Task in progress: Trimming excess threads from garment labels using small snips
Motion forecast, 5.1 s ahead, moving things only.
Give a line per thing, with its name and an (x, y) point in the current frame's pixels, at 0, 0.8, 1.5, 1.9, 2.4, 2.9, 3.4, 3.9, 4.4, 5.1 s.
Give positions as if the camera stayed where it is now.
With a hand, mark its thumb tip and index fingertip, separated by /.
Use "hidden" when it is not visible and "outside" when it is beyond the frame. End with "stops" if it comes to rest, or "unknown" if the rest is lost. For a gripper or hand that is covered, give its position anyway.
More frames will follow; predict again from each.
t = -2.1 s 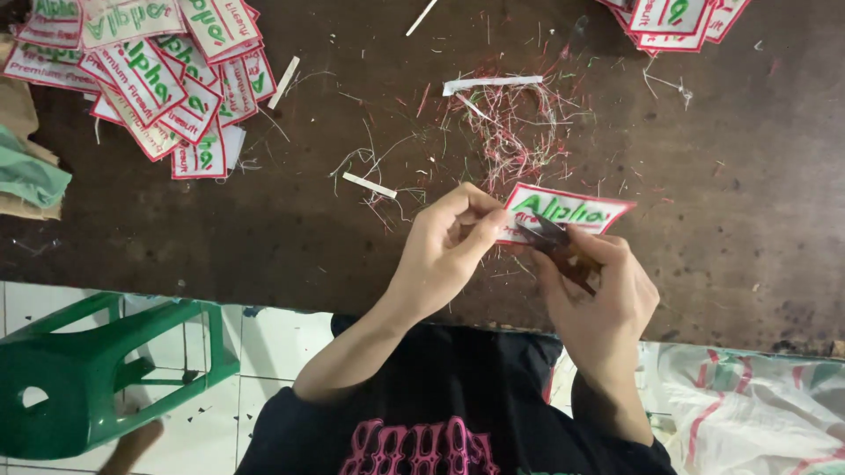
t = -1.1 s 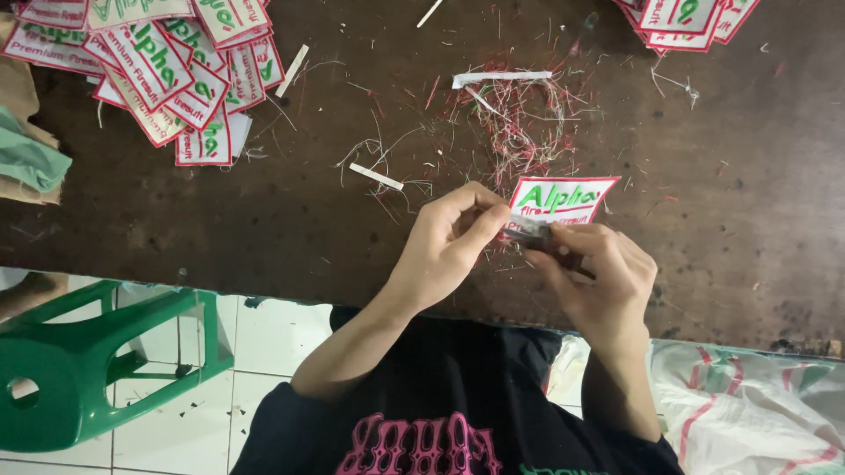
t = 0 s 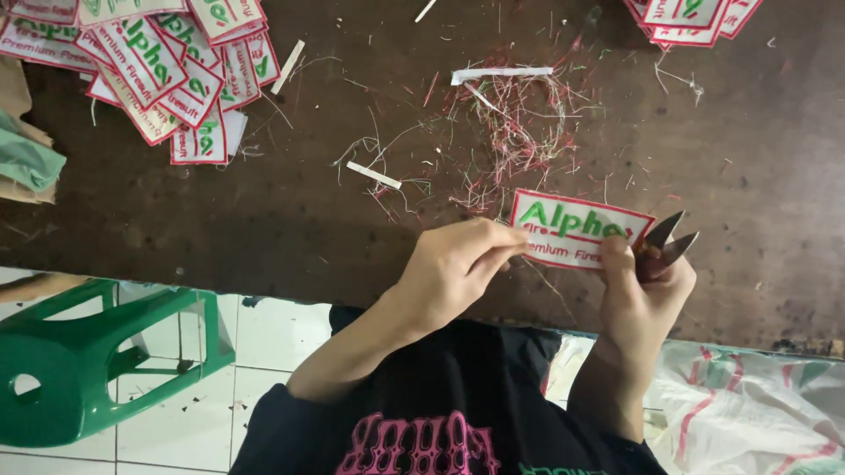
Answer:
red-bordered Alpha garment label: (577, 234) (555, 223) (536, 244) (526, 245) (512, 249) (522, 221) (536, 216) (532, 190) stops
small dark thread snips: (659, 251) (653, 249) (578, 247) (571, 250) (564, 249) (624, 248) (584, 243) (571, 248) (568, 245) (559, 244)
left hand: (518, 253)/(521, 245) (512, 209)/(537, 202) (514, 211)/(513, 243) (505, 210)/(489, 247) (497, 210)/(490, 248) (484, 196)/(494, 218) (508, 210)/(515, 215) (492, 196)/(517, 180) (512, 215)/(521, 201) (518, 221)/(528, 216)
right hand: (615, 237)/(622, 271) (632, 241)/(664, 226) (548, 253)/(589, 240) (541, 257)/(583, 236) (537, 258)/(579, 232) (579, 253)/(643, 235) (561, 241)/(596, 228) (551, 258)/(584, 224) (544, 250)/(588, 231) (536, 249)/(566, 237)

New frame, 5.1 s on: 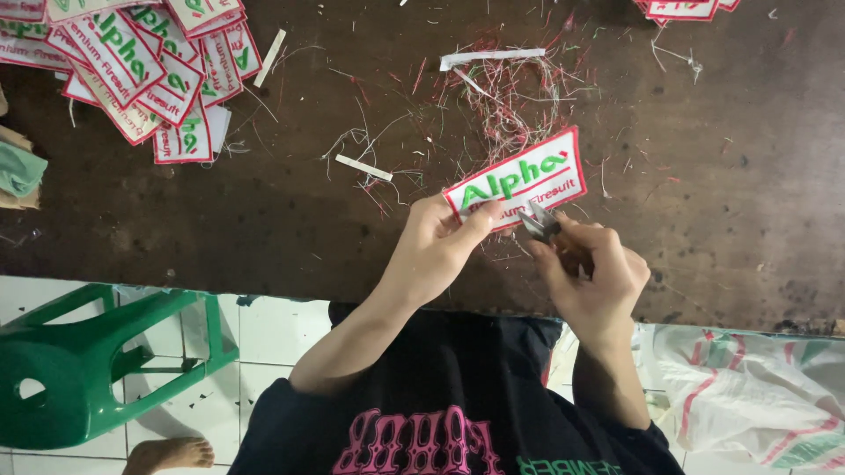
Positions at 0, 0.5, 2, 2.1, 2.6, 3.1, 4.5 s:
red-bordered Alpha garment label: (519, 182) (515, 191) (564, 209) (558, 207) (549, 195) (548, 200) (555, 181)
small dark thread snips: (553, 234) (588, 227) (661, 226) (645, 225) (532, 235) (536, 240) (557, 230)
left hand: (509, 212)/(519, 206) (507, 201)/(526, 195) (502, 216)/(518, 214) (495, 204)/(511, 210) (492, 202)/(511, 211) (494, 201)/(511, 210) (514, 203)/(526, 195)
right hand: (530, 239)/(560, 226) (571, 230)/(604, 221) (622, 210)/(622, 229) (612, 219)/(614, 237) (513, 249)/(546, 227) (521, 248)/(544, 235) (541, 237)/(576, 232)

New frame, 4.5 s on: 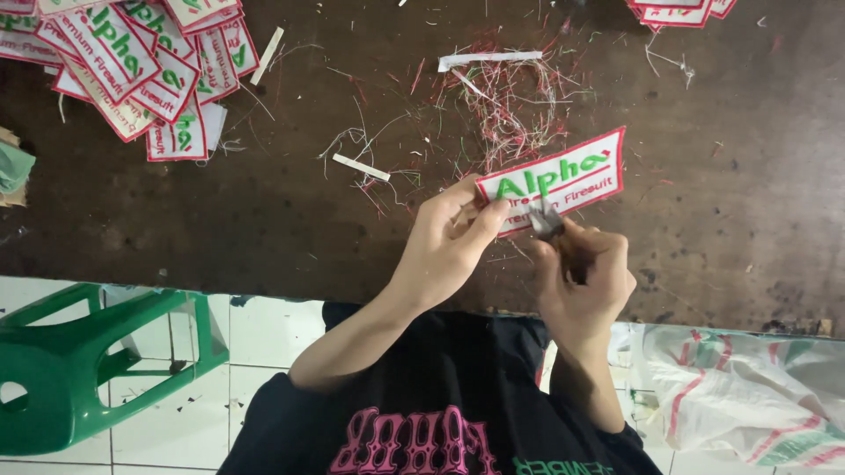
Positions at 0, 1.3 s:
red-bordered Alpha garment label: (553, 182) (498, 266)
left hand: (513, 204)/(524, 196) (489, 238)/(512, 249)
right hand: (538, 238)/(572, 233) (535, 237)/(557, 221)

